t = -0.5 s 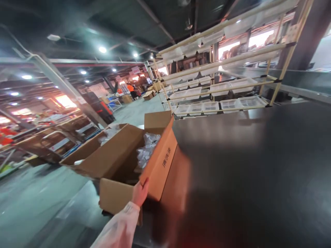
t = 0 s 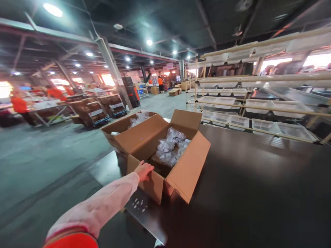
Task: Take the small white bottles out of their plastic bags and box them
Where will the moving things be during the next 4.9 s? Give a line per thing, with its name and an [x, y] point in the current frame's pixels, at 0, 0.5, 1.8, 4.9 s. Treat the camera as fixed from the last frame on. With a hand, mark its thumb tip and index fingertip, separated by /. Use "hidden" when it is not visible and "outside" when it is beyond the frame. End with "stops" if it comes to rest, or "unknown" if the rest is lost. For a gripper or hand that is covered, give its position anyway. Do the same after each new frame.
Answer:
open cardboard box of bagged bottles: [165, 153] [165, 156] [160, 161] [177, 166]
left hand: [148, 180]/[156, 170] [163, 186]/[165, 182] unknown

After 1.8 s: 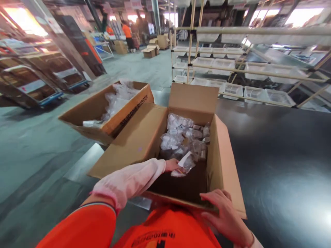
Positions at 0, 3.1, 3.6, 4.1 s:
open cardboard box of bagged bottles: [181, 155] [195, 153] stops

